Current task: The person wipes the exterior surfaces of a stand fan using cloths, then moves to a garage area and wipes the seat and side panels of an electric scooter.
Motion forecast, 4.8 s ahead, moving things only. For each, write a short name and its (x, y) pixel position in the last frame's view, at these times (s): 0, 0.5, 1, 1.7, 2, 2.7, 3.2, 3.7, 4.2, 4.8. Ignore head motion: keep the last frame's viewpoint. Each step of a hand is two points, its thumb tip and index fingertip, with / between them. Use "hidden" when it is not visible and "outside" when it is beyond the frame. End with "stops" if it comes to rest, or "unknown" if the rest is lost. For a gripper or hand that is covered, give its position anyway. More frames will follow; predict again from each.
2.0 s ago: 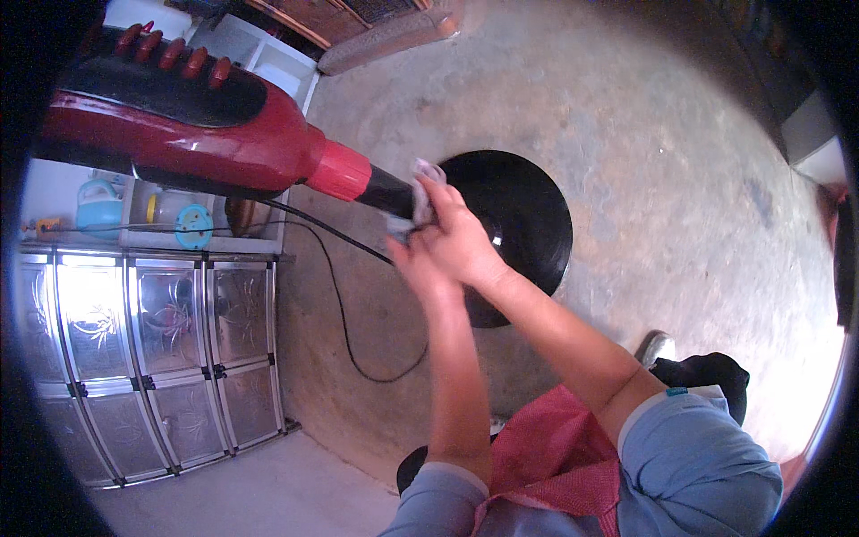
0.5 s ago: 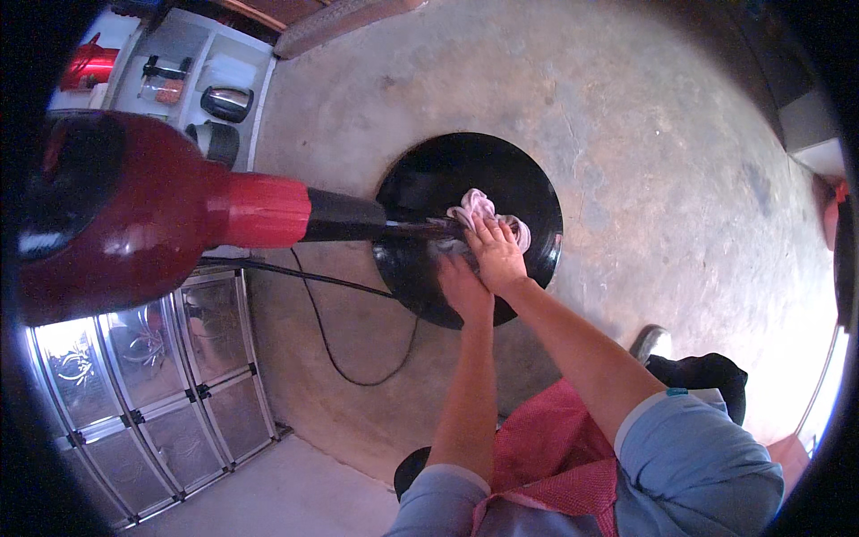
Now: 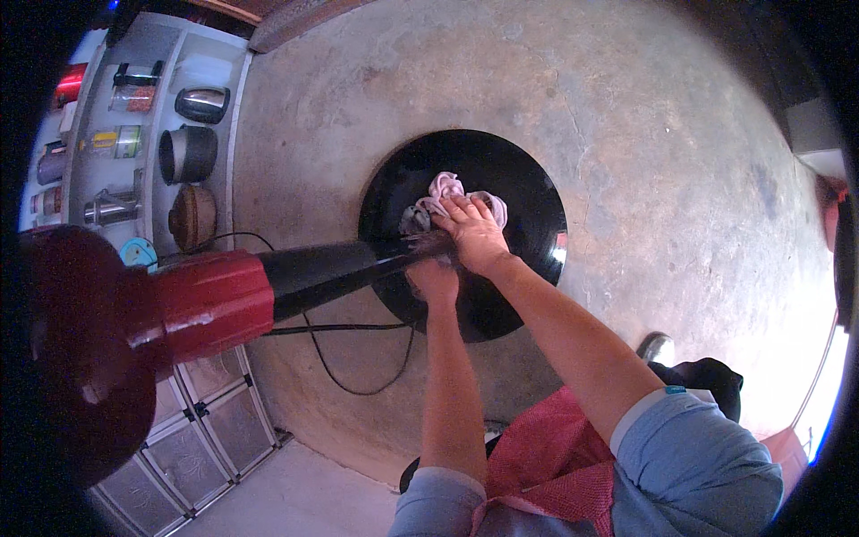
pale pink cloth: (456, 196) (485, 217) (526, 221) (509, 236) (543, 213) (548, 216) (479, 255) (379, 214) (311, 216) (377, 209)
gray cloth: (416, 222) (431, 252) (432, 289) (488, 270) (427, 284) (519, 266) (428, 263) (336, 272) (271, 308) (334, 280)
left hand: (446, 245)/(429, 227) (465, 269)/(441, 257) (453, 312)/(437, 291) (503, 302)/(495, 281) (442, 305)/(432, 291) (515, 294)/(515, 277) (425, 274)/(412, 259) (352, 280)/(316, 248) (314, 314)/(284, 270) (360, 282)/(317, 250)
right hand: (455, 234)/(437, 216) (479, 258)/(464, 228) (522, 264)/(508, 240) (510, 272)/(492, 246) (541, 252)/(523, 227) (546, 253)/(533, 231) (477, 249)/(466, 226) (407, 268)/(385, 197) (367, 299)/(323, 222) (373, 291)/(371, 222)

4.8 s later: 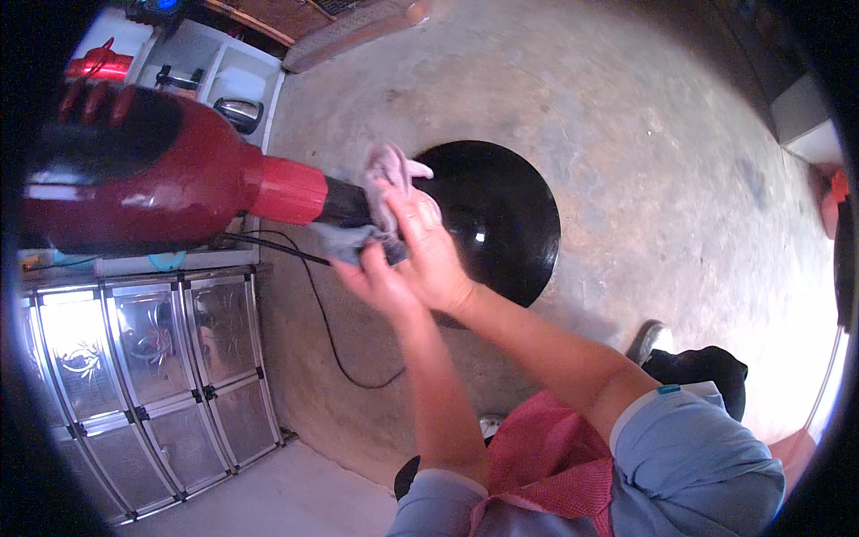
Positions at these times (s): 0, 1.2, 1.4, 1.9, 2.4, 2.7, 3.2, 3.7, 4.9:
pale pink cloth: (391, 181) (479, 238) (486, 237) (458, 198) (435, 160) (455, 154) (522, 186) (509, 260) (356, 188)
gray cloth: (353, 242) (459, 262) (458, 264) (433, 227) (412, 199) (391, 212) (426, 260) (468, 285) (320, 240)
left hand: (374, 240)/(341, 219) (479, 282)/(457, 266) (473, 291)/(456, 270) (445, 261)/(431, 238) (417, 218)/(405, 199) (405, 224)/(381, 209) (440, 279)/(413, 260) (487, 302)/(466, 286) (351, 242)/(333, 226)
right hand: (384, 251)/(385, 188) (483, 273)/(470, 248) (493, 271)/(484, 249) (464, 231)/(451, 212) (433, 200)/(425, 179) (444, 189)/(441, 160) (506, 220)/(510, 186) (508, 291)/(495, 270) (355, 224)/(348, 162)

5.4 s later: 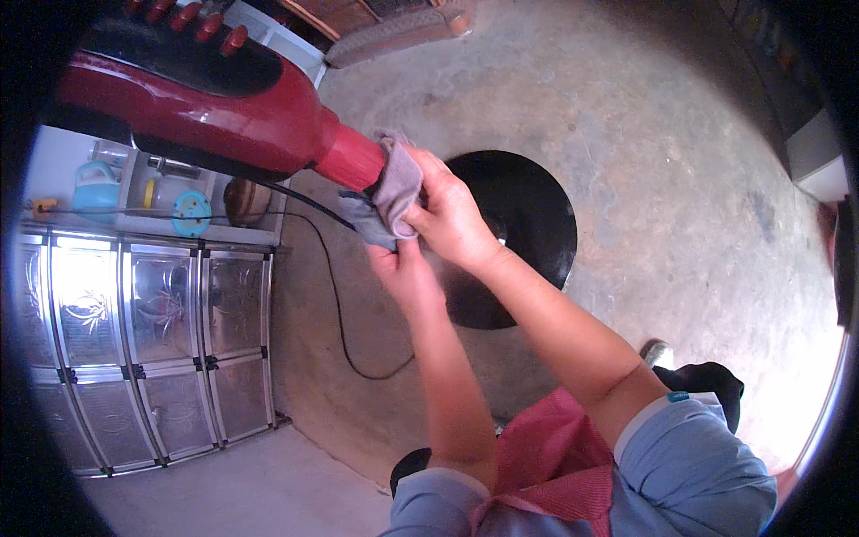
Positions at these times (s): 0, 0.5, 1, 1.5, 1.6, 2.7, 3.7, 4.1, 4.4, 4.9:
pale pink cloth: (396, 183) (386, 173) (468, 210) (446, 199) (460, 207) (487, 274) (464, 180) (475, 153) (476, 179) (484, 202)
gray cloth: (366, 219) (346, 216) (437, 239) (401, 238) (419, 238) (455, 280) (414, 203) (413, 180) (424, 192) (450, 211)
left hand: (406, 215)/(384, 201) (392, 216)/(362, 194) (458, 239)/(447, 226) (425, 236)/(409, 219) (441, 240)/(423, 223) (475, 281)/(452, 272) (453, 212)/(411, 197) (432, 212)/(399, 191) (449, 214)/(428, 195) (474, 232)/(461, 215)
right hand: (395, 201)/(395, 148) (401, 215)/(388, 139) (464, 238)/(462, 197) (448, 231)/(445, 185) (456, 236)/(455, 195) (484, 296)/(474, 274) (454, 212)/(444, 182) (461, 197)/(449, 172) (462, 204)/(454, 181) (474, 225)/(463, 207)

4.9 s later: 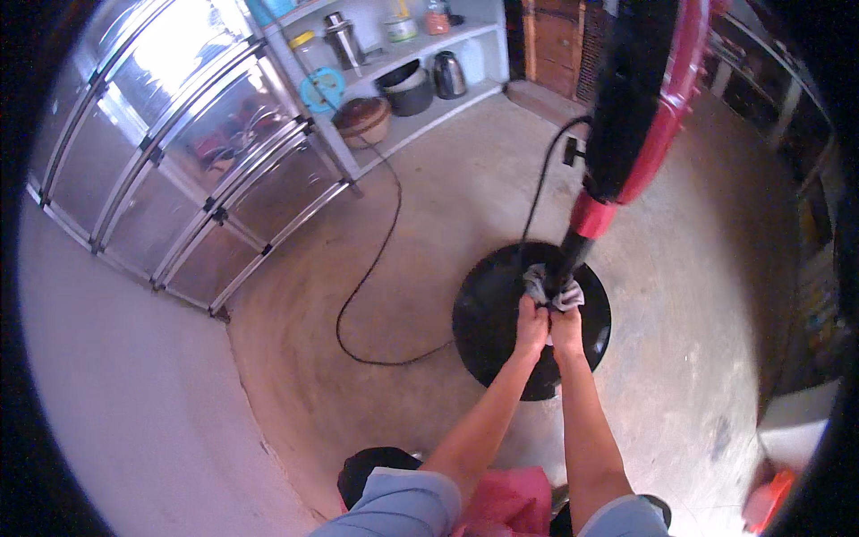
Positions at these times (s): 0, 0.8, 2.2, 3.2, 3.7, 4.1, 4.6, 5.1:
pale pink cloth: (568, 297) (550, 313) (576, 279) (554, 285) (539, 310) (546, 325) (540, 361) (595, 407)
gray cloth: (537, 283) (526, 304) (541, 262) (522, 267) (516, 309) (512, 324) (509, 356) (539, 417)
left hand: (542, 311)/(541, 292) (536, 326)/(536, 307) (553, 286)/(546, 258) (539, 282)/(528, 260) (527, 319)/(519, 296) (524, 333)/(520, 316) (524, 366)/(519, 357) (540, 421)/(550, 395)
right hand: (549, 307)/(550, 288) (537, 320)/(544, 305) (554, 280)/(562, 265) (557, 282)/(565, 260) (527, 323)/(533, 307) (531, 333)/(538, 329) (539, 367)/(533, 372) (599, 411)/(586, 412)

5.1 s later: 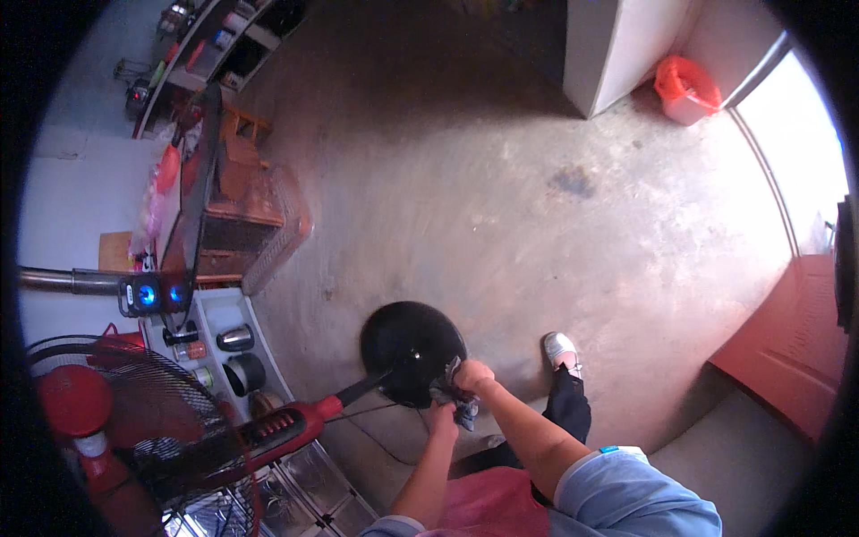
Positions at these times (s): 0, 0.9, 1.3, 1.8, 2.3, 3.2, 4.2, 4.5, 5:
pale pink cloth: (456, 373) (767, 330) hidden hidden hidden hidden hidden hidden hidden
gray cloth: (455, 403) (676, 338) (826, 212) hidden hidden hidden hidden hidden hidden
left hand: (455, 406)/(446, 389) (659, 390)/(678, 297) (828, 232)/(819, 178) unknown
right hand: (456, 377)/(461, 376) (779, 301)/(763, 288) unknown

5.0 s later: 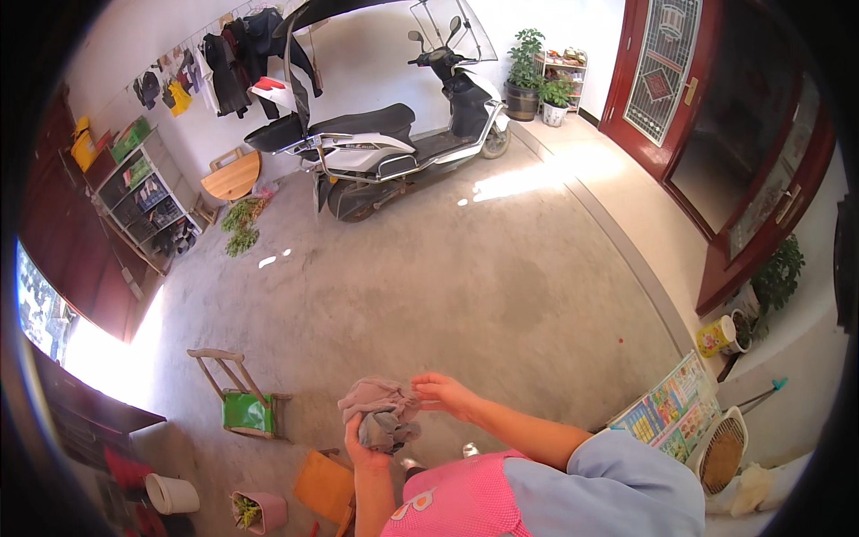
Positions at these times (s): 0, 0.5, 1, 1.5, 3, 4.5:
pale pink cloth: (376, 399) (434, 343) (430, 320) (343, 325) (382, 207) (336, 117)
gray cloth: (384, 431) (413, 396) (336, 352) (288, 357) (331, 230) (303, 144)
left hand: (355, 411)/(367, 394) (412, 372)/(425, 352) (317, 334)/(333, 327) (265, 349)/(283, 336) (317, 225)/(326, 220) (296, 144)/(302, 142)
right hand: (417, 384)/(411, 379) (441, 330)/(424, 325) (439, 302)/(432, 296) (345, 314)/(343, 303) (384, 195)/(378, 196) (340, 108)/(336, 111)

